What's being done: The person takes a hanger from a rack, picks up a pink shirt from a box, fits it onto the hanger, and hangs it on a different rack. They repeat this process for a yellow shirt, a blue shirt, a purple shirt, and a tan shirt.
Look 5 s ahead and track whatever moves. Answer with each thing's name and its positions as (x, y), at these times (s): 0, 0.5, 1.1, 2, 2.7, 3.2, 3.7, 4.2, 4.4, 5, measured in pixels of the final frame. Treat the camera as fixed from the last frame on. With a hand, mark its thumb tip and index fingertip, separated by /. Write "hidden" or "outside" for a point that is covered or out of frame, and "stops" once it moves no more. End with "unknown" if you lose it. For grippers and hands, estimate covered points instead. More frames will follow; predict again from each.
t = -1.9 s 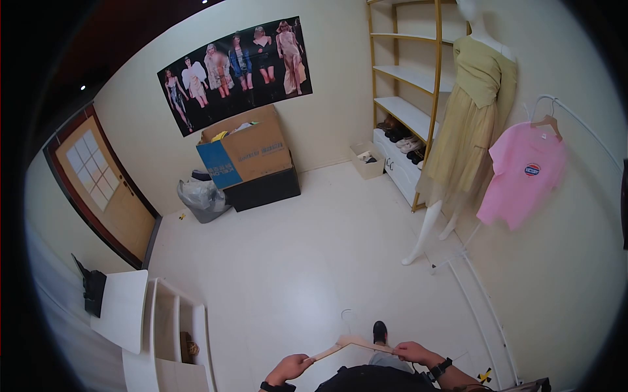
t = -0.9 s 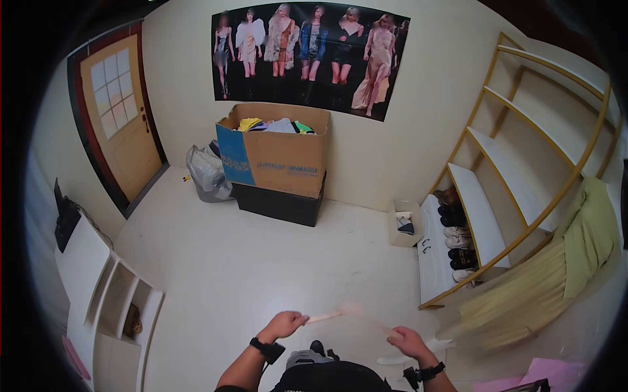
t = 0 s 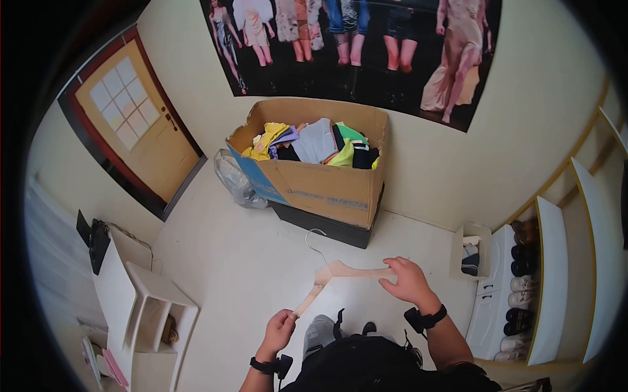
wooden hanger: (334, 271) (298, 170) (324, 93) (332, 102) (285, 108) (211, 132) (127, 173) (154, 234) (164, 231) (184, 229)
yellow T-shirt with pink lettering: (269, 139) (269, 139) (269, 139) (268, 121) (197, 142) (138, 192) (143, 250) (151, 263) (156, 261) (176, 260)
left hand: (294, 316)/(297, 322) (263, 208)/(264, 209) (290, 140)/(292, 127) (264, 113)/(263, 114) (126, 101)/(129, 101) (122, 168)/(125, 172) (115, 232)/(118, 237) (116, 261)/(122, 265) (134, 269)/(139, 270) (148, 274)/(151, 268)
right hand: (383, 282)/(387, 265) (322, 174)/(327, 157) (323, 97)/(332, 87) (333, 104)/(336, 95) (287, 110)/(282, 103) (215, 132)/(211, 120) (130, 171)/(125, 148) (160, 237)/(147, 235) (168, 232)/(158, 232) (186, 229)/(179, 231)

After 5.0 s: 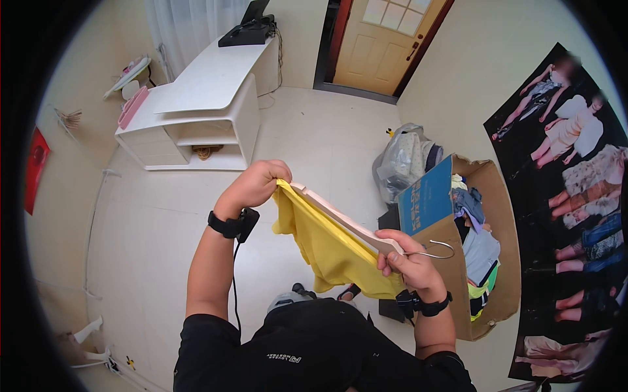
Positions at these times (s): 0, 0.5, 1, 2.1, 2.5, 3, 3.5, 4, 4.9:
wooden hanger: (387, 246) (373, 244) (363, 249) (311, 187) (323, 173) (345, 149) (313, 147) (170, 224) (95, 344)
yellow T-shirt with pink lettering: (334, 245) (316, 237) (308, 242) (304, 219) (314, 232) (315, 235) (292, 231) (207, 269) (119, 341)
left hand: (274, 181)/(287, 184) (280, 183)/(296, 164) (283, 207)/(284, 203) (261, 239)/(258, 232) (246, 239)/(241, 232) (232, 274)/(229, 264) (234, 307)/(229, 303) (174, 289)/(168, 276) (126, 374)/(114, 367)
right hand: (389, 253)/(377, 232) (379, 252)/(368, 233) (370, 258)/(360, 241) (336, 201)/(337, 170) (329, 181)/(329, 166) (336, 158)/(333, 149) (308, 159)/(313, 151) (197, 209)/(193, 198) (90, 304)/(86, 302)

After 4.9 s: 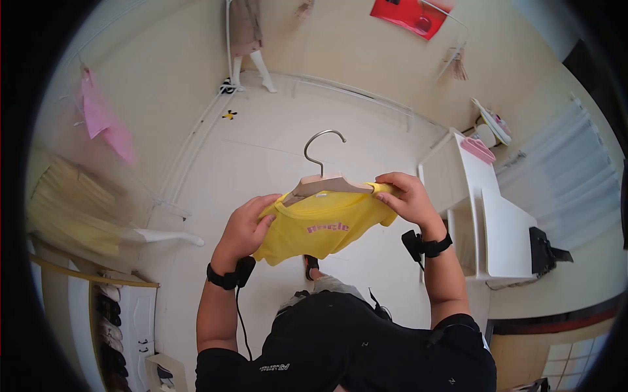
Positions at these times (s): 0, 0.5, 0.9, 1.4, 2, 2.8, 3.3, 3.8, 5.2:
wooden hanger: (323, 184) (257, 95) (200, 85) (140, 78) (86, 57) (83, 69) stops
yellow T-shirt with pink lettering: (324, 225) (262, 154) (212, 137) (164, 118) (109, 97) (99, 121) stops
left hand: (272, 218)/(280, 196) (210, 128)/(211, 122) (167, 131)/(168, 128) (133, 112)/(136, 110) (100, 64)/(99, 63) (107, 125)/(101, 124) unknown
right hand: (379, 195)/(378, 183) (296, 94)/(296, 90) (230, 79)/(229, 75) (177, 67)/(174, 57) (197, 65)/(196, 64) (200, 80)/(199, 80) unknown

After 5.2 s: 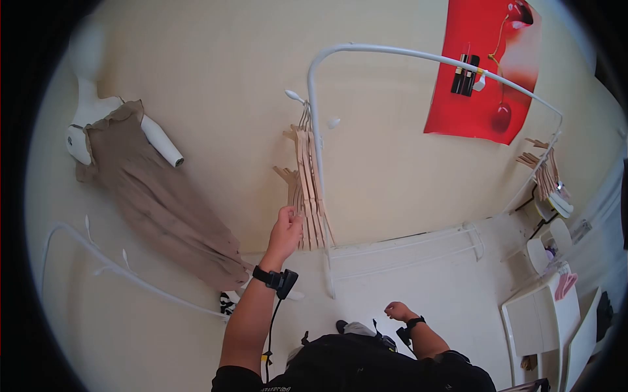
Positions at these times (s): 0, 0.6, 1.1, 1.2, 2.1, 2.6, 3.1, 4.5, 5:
wooden hanger: (297, 167) (287, 132) (225, 248) (216, 285) outside outside hidden hidden hidden
left hand: (299, 216)/(295, 212) (298, 182)/(294, 189) (240, 305)/(241, 302) (239, 341)/(241, 338) outside outside unknown
right hand: (384, 311)/(385, 311) (381, 293)/(382, 296) (363, 296)/(365, 296) (353, 300)/(354, 299) outside outside unknown

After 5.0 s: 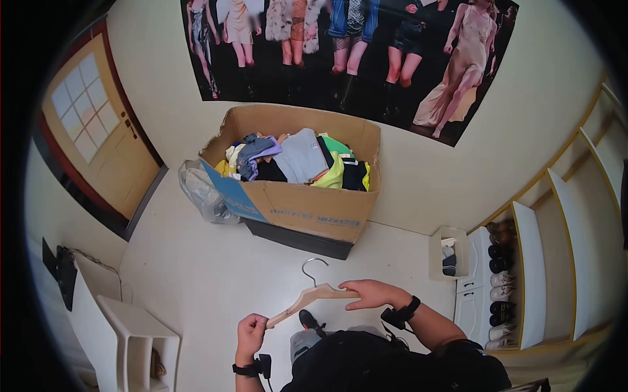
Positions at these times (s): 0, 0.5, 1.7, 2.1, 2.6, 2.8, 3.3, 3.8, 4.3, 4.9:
wooden hanger: (317, 292) (344, 221) (330, 179) (334, 171) (341, 185) (311, 163) (169, 129) (124, 245) (140, 273) (154, 275)
blue-gray T-shirt: (255, 153) (255, 153) (258, 154) (238, 101) (177, 181) (175, 185) (146, 238) (129, 290) (145, 312) (151, 315)
left hand: (266, 319)/(269, 324) (296, 221)/(295, 223) (247, 133)/(246, 134) (226, 80)/(222, 80) (95, 118)/(96, 109) (136, 126)/(131, 126) (118, 213)/(116, 214) (84, 270)/(82, 266) (107, 307)/(107, 312) (110, 309)/(108, 306)
right hand: (348, 310)/(343, 287) (346, 220)/(338, 215) (331, 176)/(329, 176) (335, 167)/(330, 167) (339, 180)/(330, 182) (315, 151)/(302, 156) (183, 117)/(163, 108) (125, 250)/(119, 241) (141, 279)/(137, 274) (154, 282)/(152, 279)

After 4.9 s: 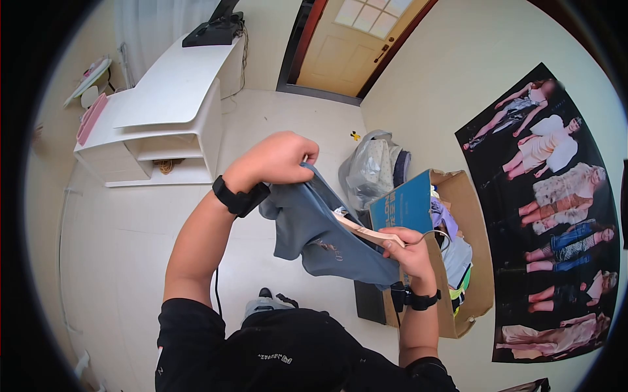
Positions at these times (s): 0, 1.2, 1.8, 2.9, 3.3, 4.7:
wooden hanger: (391, 240) (368, 252) (353, 262) (172, 367) outside hidden
blue-gray T-shirt: (324, 235) (318, 263) (321, 288) (204, 388) outside hidden
left hand: (307, 176)/(304, 167) (293, 233)/(289, 226) (275, 265)/(284, 254) outside/(162, 391) outside unknown
right hand: (382, 242)/(378, 233) (360, 257)/(357, 245) (365, 276)/(353, 246) (206, 349)/(189, 339) (137, 385)/(130, 380) unknown

